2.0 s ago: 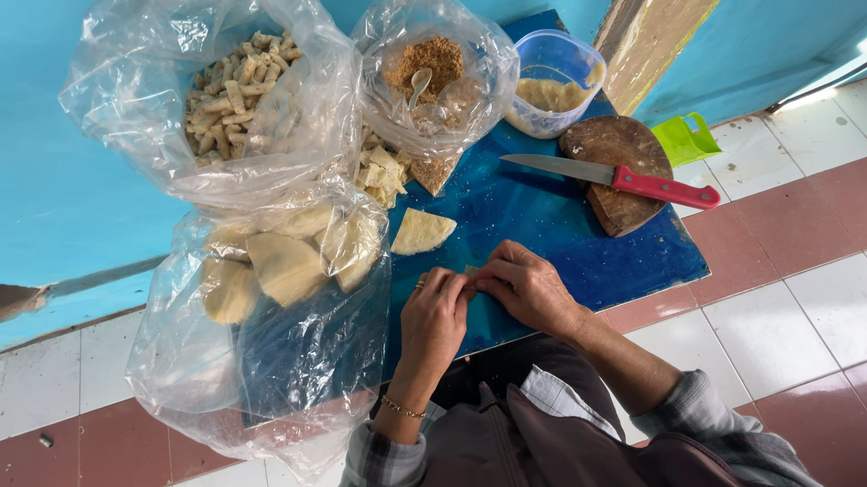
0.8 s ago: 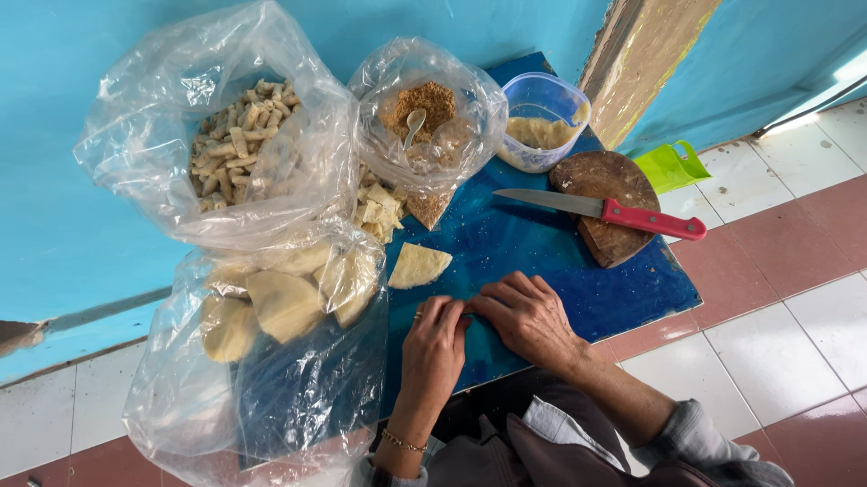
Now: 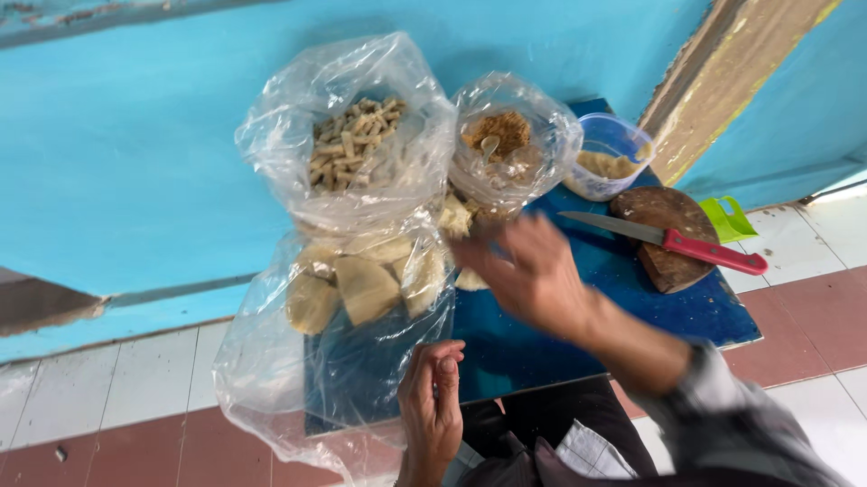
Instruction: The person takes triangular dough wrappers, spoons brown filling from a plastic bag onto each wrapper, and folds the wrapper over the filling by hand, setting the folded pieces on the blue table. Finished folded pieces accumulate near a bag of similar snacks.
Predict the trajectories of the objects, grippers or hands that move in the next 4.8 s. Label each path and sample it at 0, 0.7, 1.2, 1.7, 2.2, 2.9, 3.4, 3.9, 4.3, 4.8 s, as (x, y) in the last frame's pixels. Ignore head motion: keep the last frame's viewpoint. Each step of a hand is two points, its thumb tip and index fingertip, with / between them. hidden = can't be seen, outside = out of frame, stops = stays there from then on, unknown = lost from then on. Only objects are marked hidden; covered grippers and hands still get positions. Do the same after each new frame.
thin triangular dough wrapper: hidden hidden (463, 267) (553, 238) (547, 326) stops
left hand: (448, 354)/(460, 349) (493, 330)/(487, 318) (501, 315)/(486, 283) (495, 315)/(485, 286) (513, 355)/(520, 334) (518, 359)/(522, 333) stops
right hand: (474, 264)/(458, 249) (478, 283)/(480, 277) (476, 266)/(476, 265) (559, 257)/(561, 254) (593, 229)/(606, 189) (572, 210)/(579, 175) (582, 194)/(595, 161) (583, 212)/(589, 167) (600, 209)/(613, 167) (609, 203)/(611, 169)

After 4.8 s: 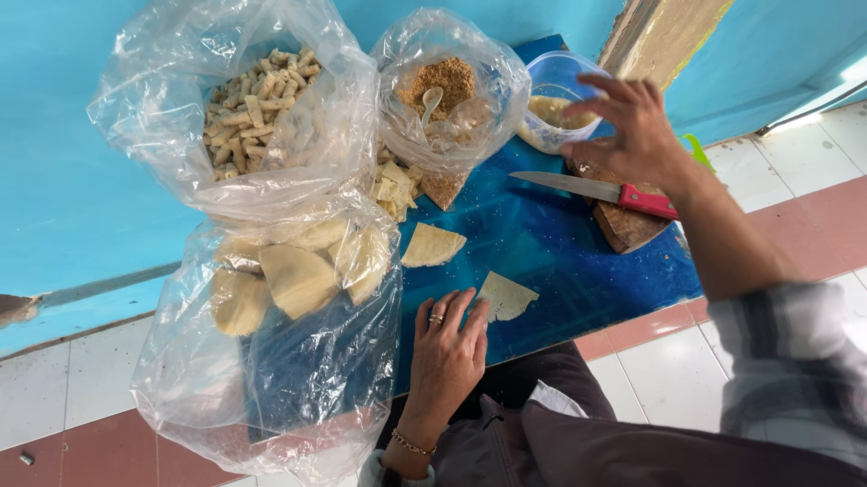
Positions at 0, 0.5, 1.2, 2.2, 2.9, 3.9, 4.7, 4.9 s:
right hand: (565, 157)/(566, 118) (554, 171)/(553, 114) (578, 155)/(573, 127) (515, 291)/(487, 282) (522, 286)/(496, 270) (540, 283)/(535, 260) (453, 97)/(452, 89) (457, 100)/(459, 97)

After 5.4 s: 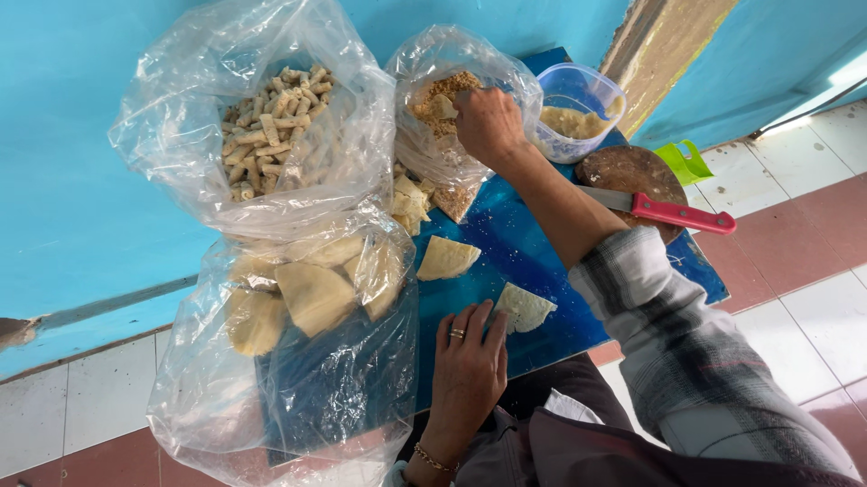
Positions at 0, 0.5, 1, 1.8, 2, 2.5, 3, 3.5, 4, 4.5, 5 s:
small translucent plastic spoon: (448, 110) (440, 111) (454, 112) (525, 269) (532, 296) (517, 307) (517, 309) (494, 128) (457, 115) stops
left hand: (503, 342)/(501, 314) (500, 340)/(500, 313) (499, 340)/(499, 316) (485, 320)/(477, 292) (502, 326)/(481, 279) (504, 324)/(487, 280) (503, 326)/(490, 288) (489, 331)/(474, 318) (490, 326)/(474, 321) (497, 323)/(487, 318) (502, 326)/(493, 304)
right hand: (466, 111)/(457, 111) (456, 115)/(448, 116) (474, 116)/(465, 111) (565, 271)/(548, 262) (573, 300)/(553, 288) (571, 323)/(549, 305) (568, 325)/(548, 307) (528, 151)/(527, 140) (545, 310)/(555, 295) (538, 309)/(545, 298) (539, 309)/(546, 299)

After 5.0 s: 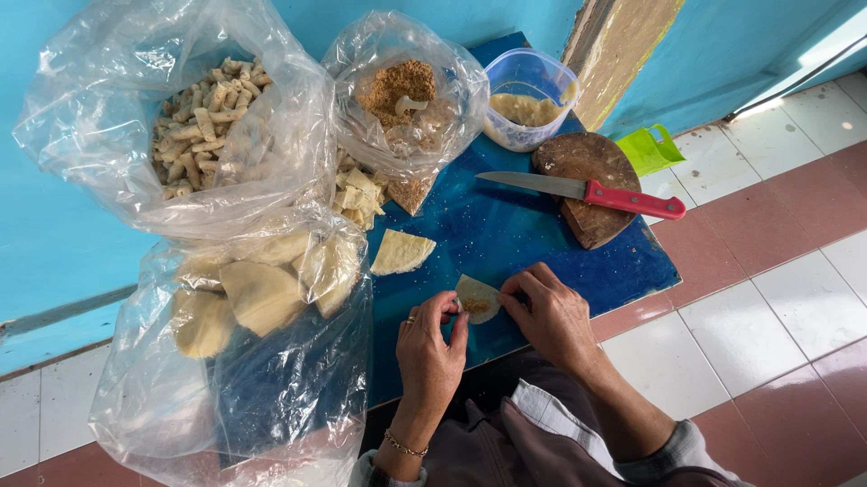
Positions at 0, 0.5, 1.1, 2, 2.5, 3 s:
right hand: (501, 299)/(509, 289) (485, 314)/(482, 294) (490, 327)/(480, 301) (476, 308)/(479, 296) (482, 316)/(478, 301) (477, 303)/(478, 293)

